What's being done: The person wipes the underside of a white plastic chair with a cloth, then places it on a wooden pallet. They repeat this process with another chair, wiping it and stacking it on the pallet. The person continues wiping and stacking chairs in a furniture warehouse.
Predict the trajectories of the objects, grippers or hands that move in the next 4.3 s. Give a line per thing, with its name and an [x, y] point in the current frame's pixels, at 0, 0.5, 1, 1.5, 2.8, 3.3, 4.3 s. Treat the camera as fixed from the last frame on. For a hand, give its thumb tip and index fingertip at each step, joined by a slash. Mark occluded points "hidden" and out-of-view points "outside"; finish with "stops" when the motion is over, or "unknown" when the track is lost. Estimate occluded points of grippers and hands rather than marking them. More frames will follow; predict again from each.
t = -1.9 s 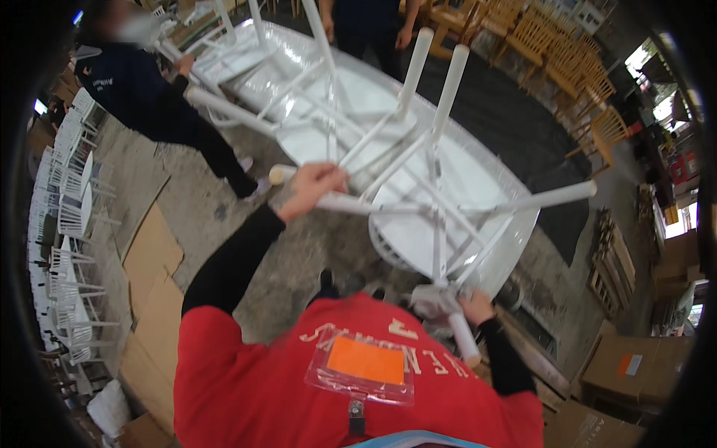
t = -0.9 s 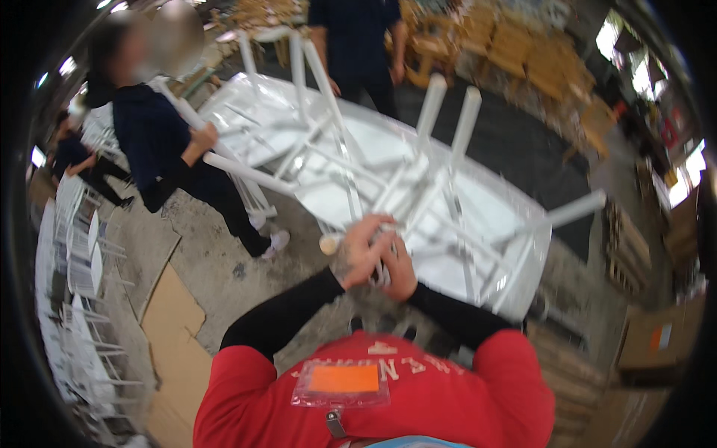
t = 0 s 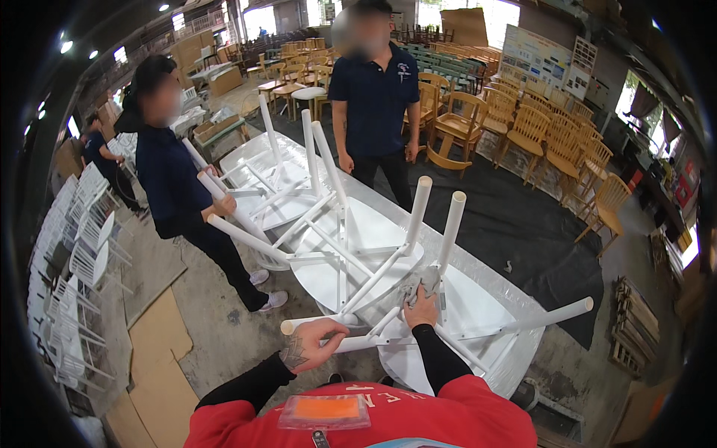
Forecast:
left hand: [343, 340]/[347, 333] outside/[343, 440] [296, 427]/[322, 416] [352, 349]/[354, 335] [359, 351]/[366, 339] stops

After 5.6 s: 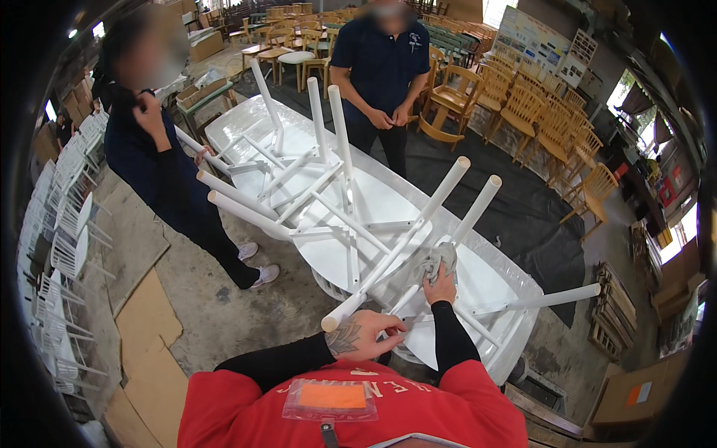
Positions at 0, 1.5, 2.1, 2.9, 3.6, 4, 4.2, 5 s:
grey wiping cloth: [435, 263] [444, 287] [444, 287] [445, 290] [444, 286] [441, 287] [439, 290] [440, 294]
left hand: [398, 341]/[402, 331] [403, 341]/[404, 334] [403, 339]/[404, 332] [404, 342]/[406, 333] [400, 340]/[402, 331] [391, 334]/[390, 321] [384, 330]/[380, 320] [371, 343]/[370, 330]
right hand: [423, 278]/[441, 258] [447, 309]/[463, 285] [446, 308]/[464, 284] [447, 310]/[464, 286] [445, 309]/[462, 285] [441, 310]/[456, 287] [438, 314]/[452, 289] [440, 314]/[451, 294]

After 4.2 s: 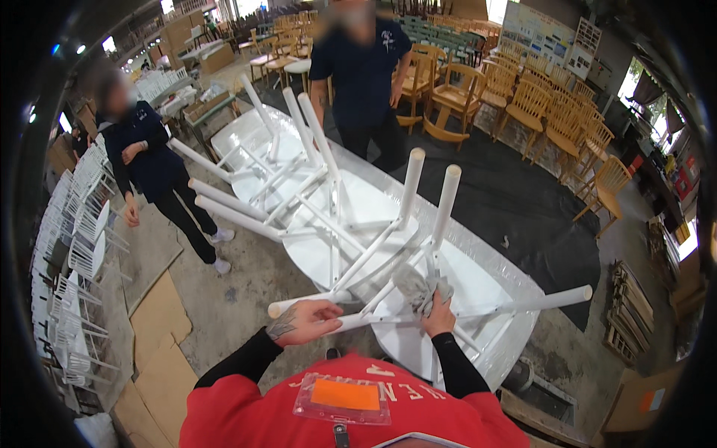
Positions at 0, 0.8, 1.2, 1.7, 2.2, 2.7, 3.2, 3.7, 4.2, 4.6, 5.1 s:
grey wiping cloth: [422, 289] [421, 294] [427, 301] [427, 295] [426, 295] [427, 294] [429, 296] [430, 297] [374, 318] [441, 244] [426, 261]
left hand: [337, 324]/[338, 314] [325, 336]/[328, 324] [340, 345]/[342, 334] [354, 346]/[353, 336] [352, 337]/[351, 328] [317, 339]/[320, 345] [259, 393]/[263, 402] [311, 340]/[319, 333] [341, 342]/[344, 333] [350, 348]/[354, 342] [357, 350]/[362, 346]
right hand: [421, 315]/[436, 288] [420, 314]/[434, 294] [430, 322]/[443, 304] [429, 316]/[446, 297] [429, 314]/[445, 295] [429, 314]/[444, 298] [431, 317]/[447, 300] [440, 309]/[453, 294] [379, 336]/[377, 316] [429, 264]/[434, 247] [418, 283]/[436, 261]

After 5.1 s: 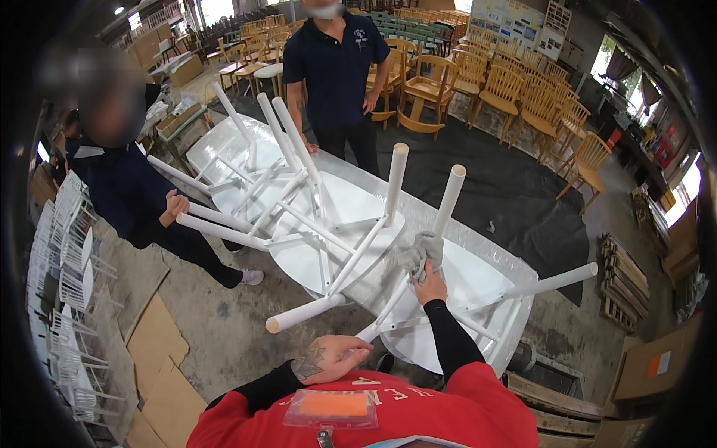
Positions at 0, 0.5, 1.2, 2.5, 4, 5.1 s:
left hand: [364, 354]/[368, 350] [368, 354]/[371, 349] [370, 353]/[373, 345] [373, 347]/[368, 333] [366, 348]/[361, 334] [364, 349]/[360, 334]

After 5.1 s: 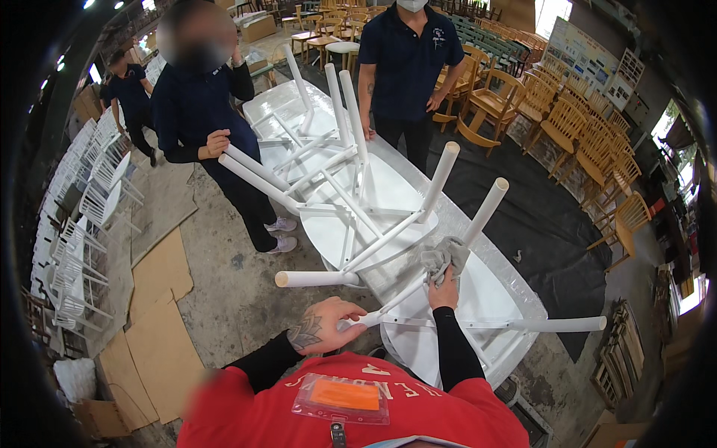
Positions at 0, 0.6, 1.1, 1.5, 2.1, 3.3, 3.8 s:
grey wiping cloth: [444, 259] [448, 258] [449, 260] [452, 262] [451, 262] [450, 263] [420, 266]
left hand: [363, 330]/[364, 315] [360, 328]/[360, 315] [358, 328]/[358, 314] [360, 323]/[359, 310] [359, 325]/[358, 311] [356, 334]/[356, 324] [356, 341]/[358, 331]
right hand: [431, 279]/[452, 261] [430, 278]/[452, 261] [429, 279]/[450, 262] [429, 278]/[451, 260] [429, 278]/[451, 261] [438, 255]/[443, 259] [436, 252]/[442, 256]

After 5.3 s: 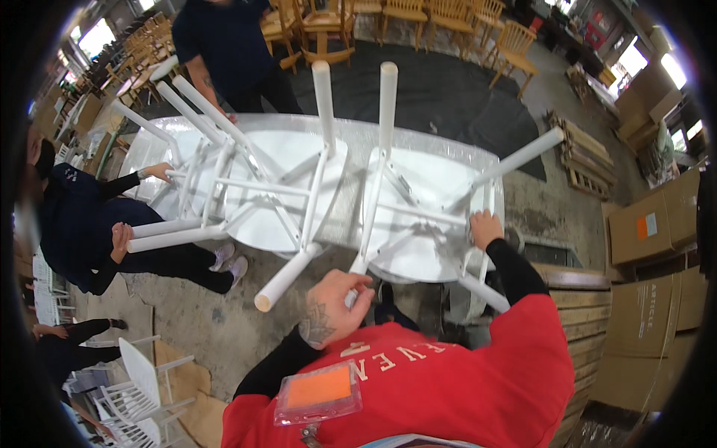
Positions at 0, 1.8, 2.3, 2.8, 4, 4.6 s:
left hand: [370, 293]/[368, 281] [282, 293]/[282, 287] [373, 283]/[357, 263] [378, 286]/[360, 270] [377, 278]/[360, 268] [373, 282]/[358, 270]
right hand: [470, 233]/[470, 221] [464, 240]/[468, 227] [463, 237]/[466, 223] [462, 236]/[467, 223] [385, 209]/[386, 203] [419, 222]/[421, 217]

